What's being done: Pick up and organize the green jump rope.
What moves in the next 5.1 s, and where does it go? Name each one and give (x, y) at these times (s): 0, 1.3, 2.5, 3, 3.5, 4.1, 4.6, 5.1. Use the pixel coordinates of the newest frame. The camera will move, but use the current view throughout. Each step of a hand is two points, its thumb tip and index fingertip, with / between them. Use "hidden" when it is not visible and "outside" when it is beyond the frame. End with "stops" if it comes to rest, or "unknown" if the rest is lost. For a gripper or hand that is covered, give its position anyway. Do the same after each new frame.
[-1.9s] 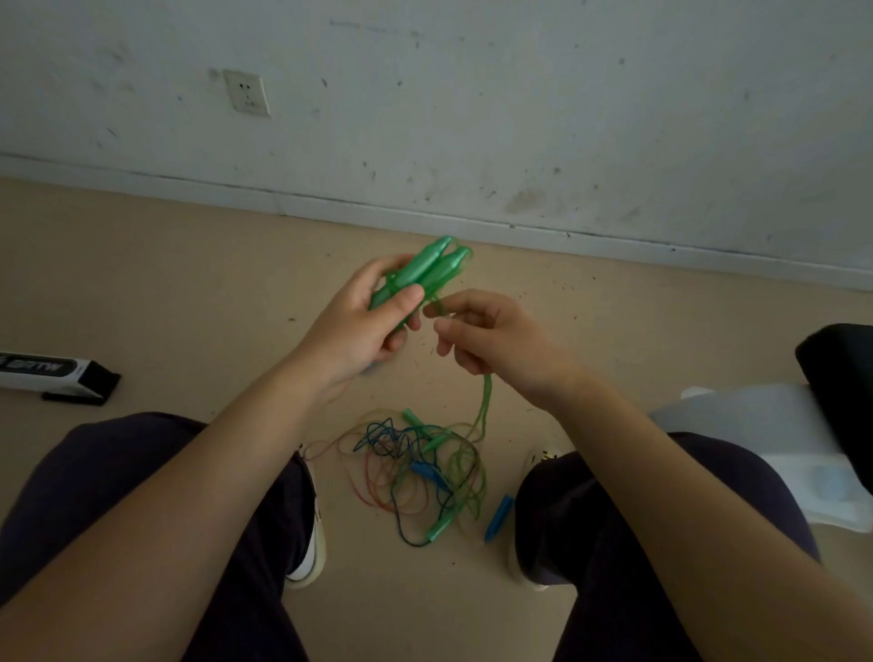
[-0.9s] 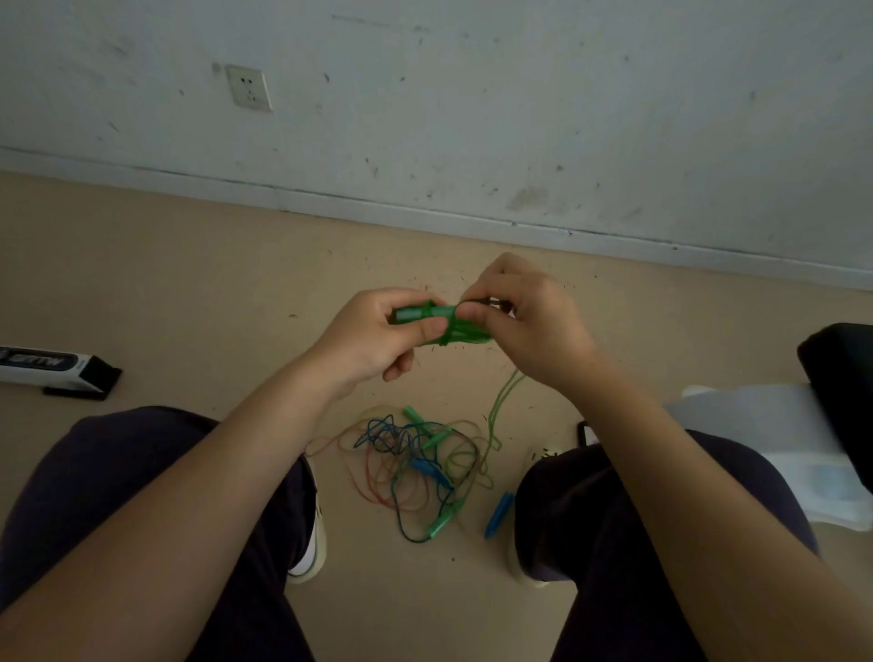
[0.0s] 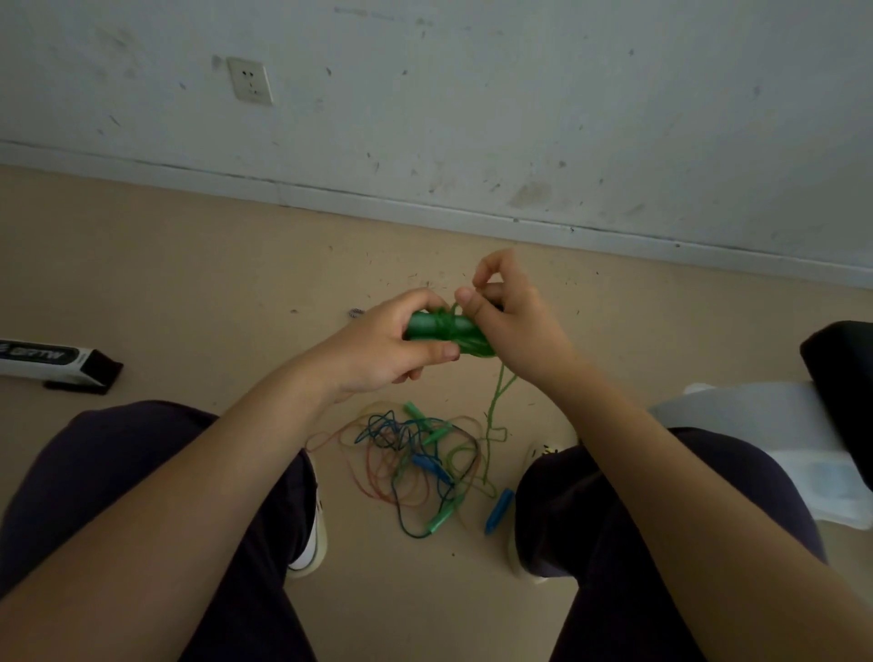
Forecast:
green jump rope: (447, 329) (447, 310) (436, 309) (436, 344) (458, 366) (458, 324) (398, 239) (437, 316)
left hand: (456, 349)/(451, 329) (458, 329)/(447, 346) (451, 331)/(421, 357) (456, 365)/(412, 383) (466, 387)/(422, 401) (471, 338)/(445, 383) (412, 252)/(410, 300) (451, 335)/(421, 364)
right hand: (458, 291)/(473, 289) (456, 294)/(446, 311) (464, 297)/(462, 312) (440, 321)/(449, 324) (435, 329)/(466, 337) (456, 290)/(464, 312) (458, 294)/(446, 303) (462, 302)/(463, 314)

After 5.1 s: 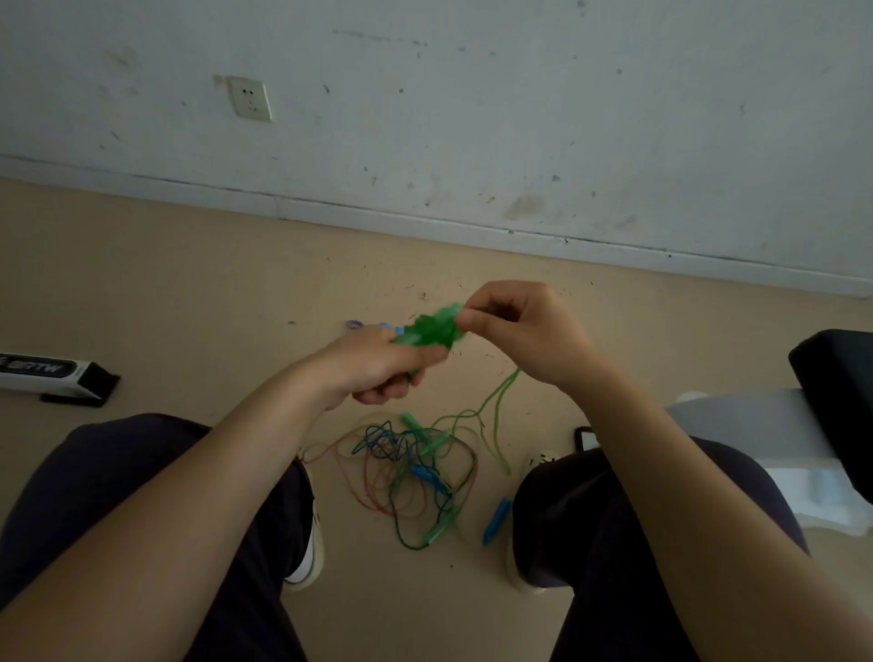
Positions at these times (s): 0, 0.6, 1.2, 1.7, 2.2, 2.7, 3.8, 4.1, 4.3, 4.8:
green jump rope: (432, 328) (450, 379) (443, 305) (392, 271) (455, 373) (460, 357) (463, 377) (463, 363) (450, 333) (409, 281)
left hand: (446, 346)/(417, 375) (456, 404)/(416, 418) (465, 327)/(436, 361) (411, 285)/(394, 323) (463, 398)/(419, 419) (469, 359)/(431, 403) (474, 390)/(429, 414) (472, 376)/(429, 404) (469, 344)/(428, 383) (417, 282)/(405, 333)
right hand: (456, 314)/(458, 325) (430, 353)/(453, 328) (448, 302)/(440, 311) (439, 308)/(453, 335) (429, 331)/(434, 337) (437, 321)/(448, 331) (441, 331)/(448, 334) (437, 324)/(461, 321) (445, 304)/(448, 321) (443, 319)/(440, 334)

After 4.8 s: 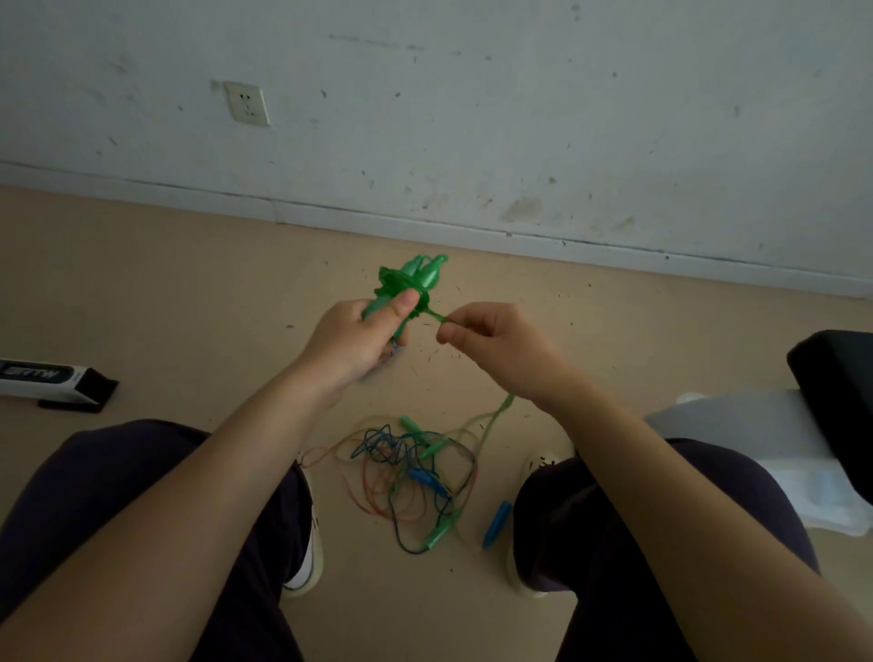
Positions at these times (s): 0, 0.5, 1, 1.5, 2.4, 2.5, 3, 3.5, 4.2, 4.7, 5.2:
green jump rope: (406, 284) (449, 363) (440, 350) (438, 355) (415, 308) (397, 299) (421, 332) (442, 375) (440, 374) (409, 326) (385, 294)
left hand: (414, 286)/(403, 336) (456, 374)/(413, 404) (464, 355)/(457, 354) (468, 379)/(436, 374) (434, 320)/(417, 293) (423, 308)/(405, 291) (440, 355)/(432, 324) (450, 404)/(460, 360) (453, 386)/(449, 362) (435, 326)/(436, 302) (407, 301)/(392, 281)
right hand: (441, 323)/(438, 337) (454, 313)/(452, 325) (442, 320)/(437, 329) (435, 323)/(448, 329) (446, 327)/(447, 351) (446, 324)/(451, 348) (454, 337)/(460, 357) (429, 350)/(449, 355) (430, 355)/(465, 345) (446, 324)/(442, 327) (442, 329)/(433, 322)

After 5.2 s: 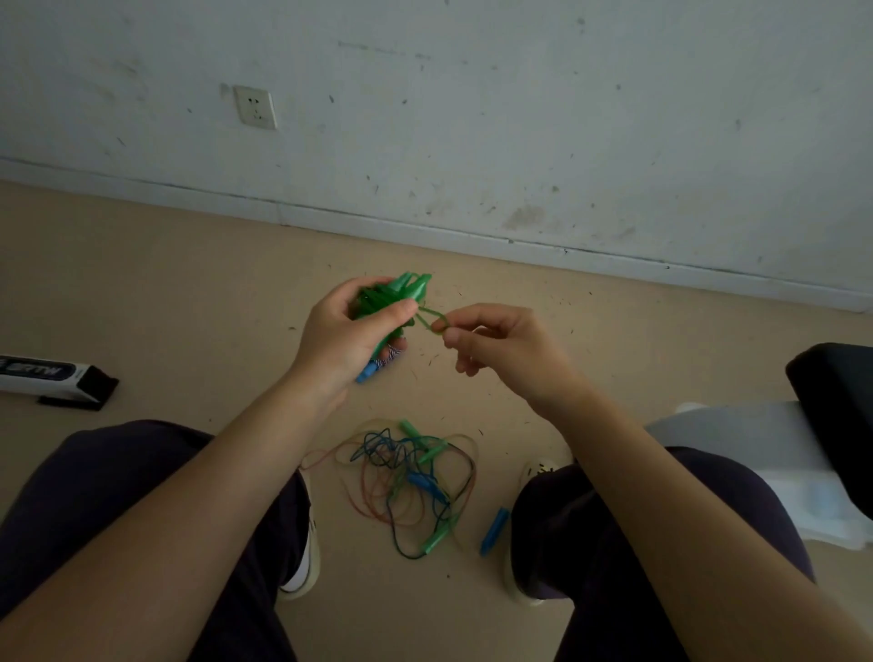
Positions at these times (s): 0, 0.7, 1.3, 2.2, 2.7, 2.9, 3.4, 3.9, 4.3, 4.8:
green jump rope: (390, 299) (411, 324) (408, 338) (417, 358) (426, 360) (429, 360) (424, 354) (417, 338) stops
left hand: (412, 306)/(398, 286) (431, 348)/(425, 309) (441, 349)/(432, 325) (445, 384)/(446, 351) (450, 387)/(456, 349) (453, 388)/(458, 350) (450, 376)/(448, 344) (447, 354)/(439, 326) (445, 357)/(441, 330) (449, 360)/(441, 334)
right hand: (446, 335)/(437, 328) (473, 316)/(469, 334) (466, 365)/(454, 360) (465, 372)/(464, 376) (461, 358)/(461, 366) (461, 354)/(470, 361) (463, 348)/(451, 362) (463, 333)/(468, 339) (463, 338)/(453, 343) (457, 342)/(448, 344)

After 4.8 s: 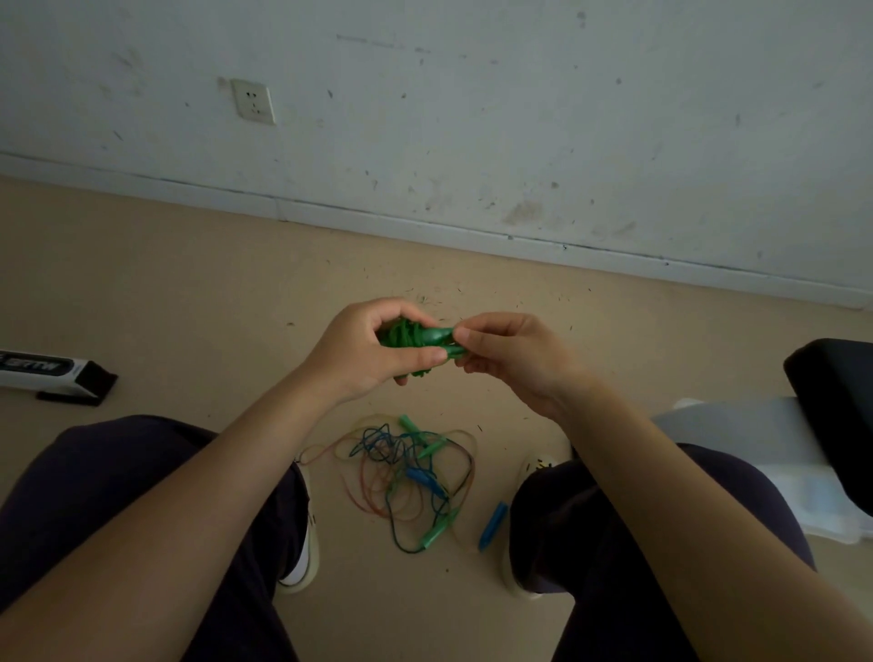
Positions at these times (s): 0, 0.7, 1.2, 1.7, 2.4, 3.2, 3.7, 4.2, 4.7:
green jump rope: (416, 337) (416, 332) (418, 330) (410, 330) (421, 336) (409, 335) (413, 368) (407, 383) (399, 387)
left hand: (448, 355)/(440, 328) (447, 348)/(435, 323) (450, 343)/(439, 319) (442, 342)/(430, 321) (448, 344)/(441, 323) (432, 333)/(416, 332) (446, 368)/(446, 340) (443, 342)/(455, 349) (443, 357)/(439, 370)
right hand: (456, 337)/(447, 338) (459, 325)/(458, 329) (460, 323)/(457, 329) (452, 335)/(452, 324) (477, 313)/(467, 309) (482, 313)/(493, 294) (453, 323)/(453, 314) (454, 314)/(464, 335) (473, 299)/(476, 318)

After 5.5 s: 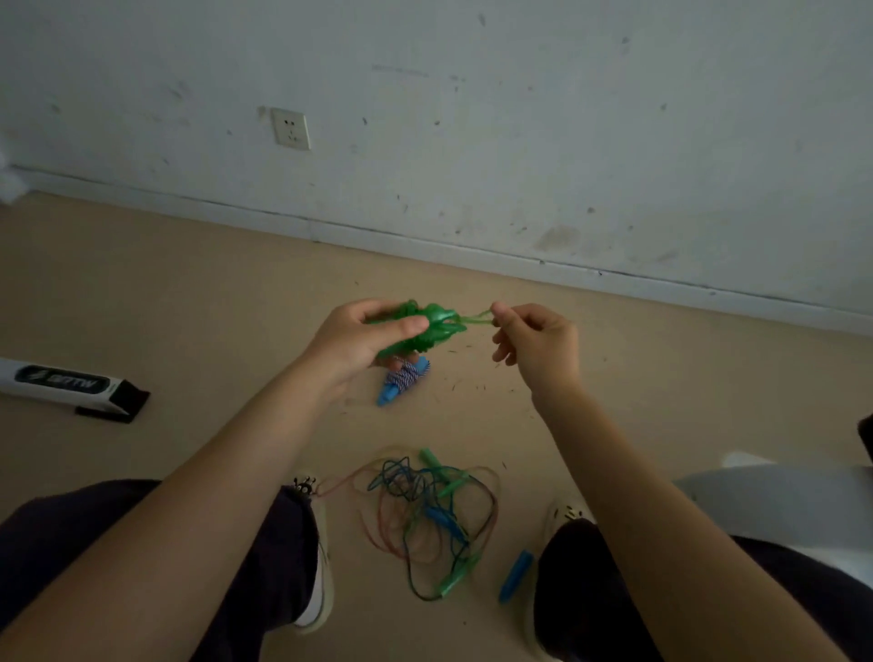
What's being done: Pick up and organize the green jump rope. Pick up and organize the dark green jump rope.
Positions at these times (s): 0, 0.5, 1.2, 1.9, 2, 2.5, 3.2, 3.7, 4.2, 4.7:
green jump rope: (426, 326) (430, 391) (454, 389) stops
dark green jump rope with green handles: (412, 497) (412, 497) (425, 502) (449, 413) (455, 393) (478, 429) (450, 452) (442, 503) (391, 483) (409, 468)
pink jump rope with blue handles: (396, 525) (396, 525) (406, 531) (441, 440) (448, 432) (419, 558) (445, 556) (383, 606) stops
tan jump rope with light green handles: (453, 485) (453, 485) (436, 482) (465, 427) (468, 410) (479, 509) (432, 510) (468, 569) stops
left hand: (428, 324)/(414, 311) (427, 383)/(414, 381) (432, 475)/(413, 466) (448, 380)/(446, 389) (457, 362)/(455, 371) (469, 349)/(462, 346) (466, 415)/(461, 409) (497, 465)/(486, 464) (450, 427)/(430, 438) (431, 430)/(428, 455)
right hand: (495, 306)/(494, 326) (466, 378)/(464, 385) (430, 476)/(447, 469) (468, 400)/(472, 398) (479, 379)/(481, 378) (520, 384)/(535, 382) (498, 396)/(500, 396) (485, 401)/(485, 407) (495, 443)/(533, 418) (500, 420)/(491, 428)

